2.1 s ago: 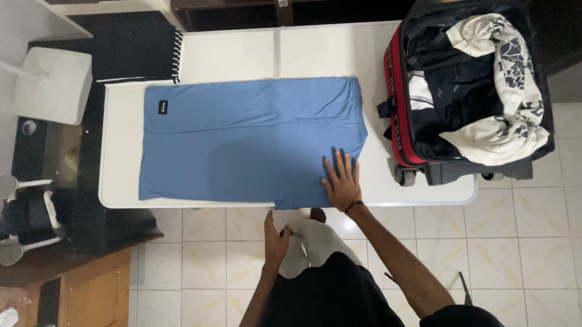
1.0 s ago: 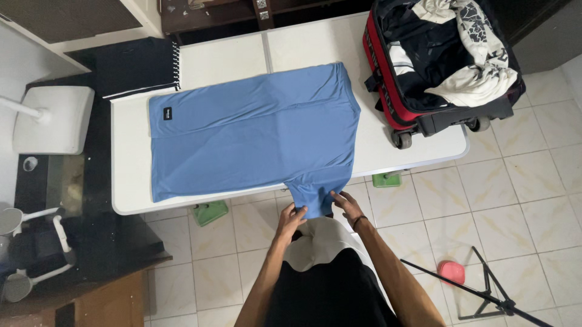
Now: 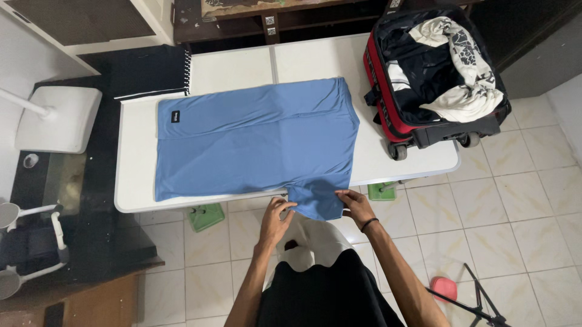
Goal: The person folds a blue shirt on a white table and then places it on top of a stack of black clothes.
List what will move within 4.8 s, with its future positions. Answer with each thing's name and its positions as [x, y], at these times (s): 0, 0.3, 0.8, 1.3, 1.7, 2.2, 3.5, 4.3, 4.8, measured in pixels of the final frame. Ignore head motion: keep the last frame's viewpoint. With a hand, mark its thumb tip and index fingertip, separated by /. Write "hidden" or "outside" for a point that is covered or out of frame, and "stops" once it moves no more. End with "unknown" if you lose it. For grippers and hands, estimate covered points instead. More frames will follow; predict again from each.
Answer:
left hand: [294, 212]/[296, 206] [289, 193]/[289, 187] [269, 151]/[263, 148] [277, 174]/[267, 167] [278, 171]/[270, 161] [296, 161]/[288, 146] [296, 160]/[287, 145] [223, 168]/[211, 158] [171, 178]/[154, 171]
right hand: [340, 194]/[335, 194] [339, 171]/[329, 173] [329, 127]/[324, 129] [333, 162]/[334, 153] [334, 158]/[332, 146] [301, 153]/[301, 136] [326, 145]/[337, 127] [294, 151]/[298, 135] [287, 142]/[297, 129]

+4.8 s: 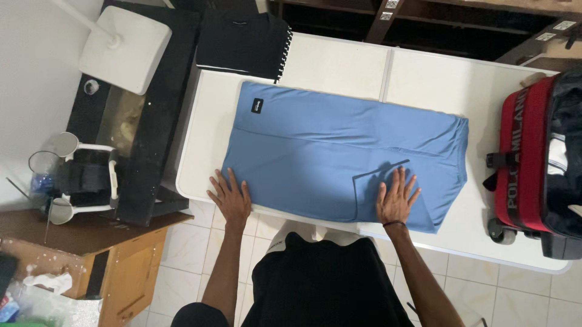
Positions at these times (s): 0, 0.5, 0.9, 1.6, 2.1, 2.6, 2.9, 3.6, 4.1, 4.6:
left hand: [244, 182]/[228, 169] [285, 165]/[280, 146] [248, 154]/[241, 137] [293, 148]/[296, 131] [265, 129]/[261, 112] [270, 108]/[266, 88] [268, 104]/[261, 84] [268, 106]/[259, 86] [330, 130]/[327, 108] [376, 155]/[378, 134]
right hand: [383, 184]/[397, 171] [309, 180]/[317, 160] [308, 180]/[315, 160] [308, 152]/[317, 134] [319, 145]/[330, 136] [308, 115]/[317, 97] [348, 111]/[363, 94] [429, 119]/[448, 107] [396, 136]/[410, 118] [428, 148]/[443, 131]

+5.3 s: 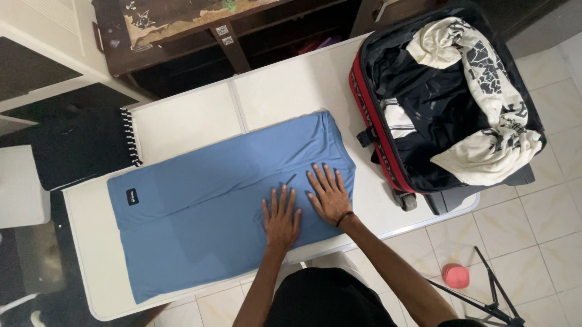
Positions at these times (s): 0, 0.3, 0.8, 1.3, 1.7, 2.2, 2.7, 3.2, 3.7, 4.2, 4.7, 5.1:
left hand: [299, 209]/[292, 190] [297, 211]/[291, 190] [266, 233]/[260, 214] [180, 249]/[166, 236] [152, 263]/[136, 251] [156, 274]/[142, 259] [194, 260]/[178, 244] [279, 249]/[272, 225] [283, 251]/[275, 224] [281, 249]/[273, 224] [279, 247]/[271, 222] [279, 239]/[272, 217]
right hand: [310, 194]/[311, 171] [326, 185]/[333, 163] [290, 209]/[291, 187] [288, 211]/[289, 190] [275, 219]/[278, 197] [286, 226]/[293, 204] [287, 232]/[293, 211] [297, 230]/[299, 210] [326, 216]/[339, 197] [294, 217]/[296, 196] [329, 193]/[339, 172] [319, 185]/[331, 163]

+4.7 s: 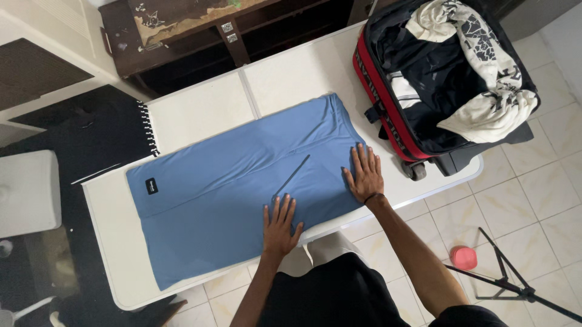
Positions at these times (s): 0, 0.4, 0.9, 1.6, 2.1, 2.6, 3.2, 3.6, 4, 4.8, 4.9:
left hand: [301, 222]/[293, 199] [301, 216]/[292, 195] [300, 205]/[289, 188] [284, 139]/[276, 121] [282, 139]/[274, 121] [249, 142]/[232, 128] [170, 171]/[153, 161] [154, 182]/[138, 172] [226, 225]/[216, 206] [183, 257]/[166, 243] [190, 257]/[173, 244]
right hand: [345, 169]/[353, 148] [336, 161]/[345, 140] [330, 145]/[342, 125] [303, 121]/[304, 101] [295, 119]/[300, 98] [291, 125]/[292, 105] [291, 125]/[293, 104] [289, 131]/[291, 112] [251, 206]/[249, 184] [331, 186]/[336, 166] [323, 195]/[327, 173]

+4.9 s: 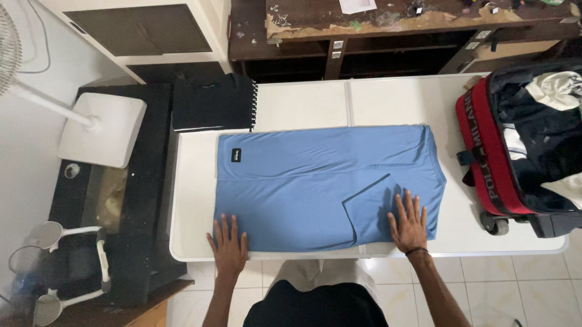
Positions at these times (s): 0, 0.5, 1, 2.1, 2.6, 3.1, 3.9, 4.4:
blue shirt: [328, 189] [328, 189] [323, 189] [325, 196] [328, 177] [327, 169] stops
left hand: [246, 235]/[234, 217] [251, 246]/[240, 230] [240, 251]/[223, 245] [213, 253]/[207, 249] [207, 217]/[206, 214] [213, 182]/[214, 179] [224, 201]/[213, 203] [227, 209]/[217, 211]
right hand: [390, 215]/[399, 195] [399, 233]/[403, 213] [410, 243]/[408, 233] [426, 237]/[425, 233] [425, 208]/[423, 203] [418, 180]/[415, 179] [402, 195]/[410, 184] [429, 197]/[435, 195]

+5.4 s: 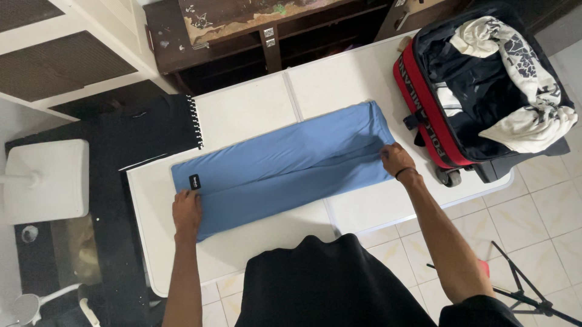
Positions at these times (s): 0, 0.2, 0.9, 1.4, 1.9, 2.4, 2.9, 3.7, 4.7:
left hand: [198, 198]/[197, 193] [197, 200]/[195, 190] [184, 192]/[185, 190] [209, 204]/[196, 192] [206, 215]/[188, 205] [196, 238]/[191, 240] [197, 235]/[193, 236] [187, 231]/[185, 234] [223, 201]/[208, 187]
right hand: [382, 157]/[381, 152] [385, 152]/[382, 150] [385, 140]/[381, 139] [358, 163]/[361, 147] [373, 170]/[384, 154] [387, 168]/[398, 162] [393, 169]/[394, 169] [390, 169]/[392, 170] [315, 186]/[316, 167]

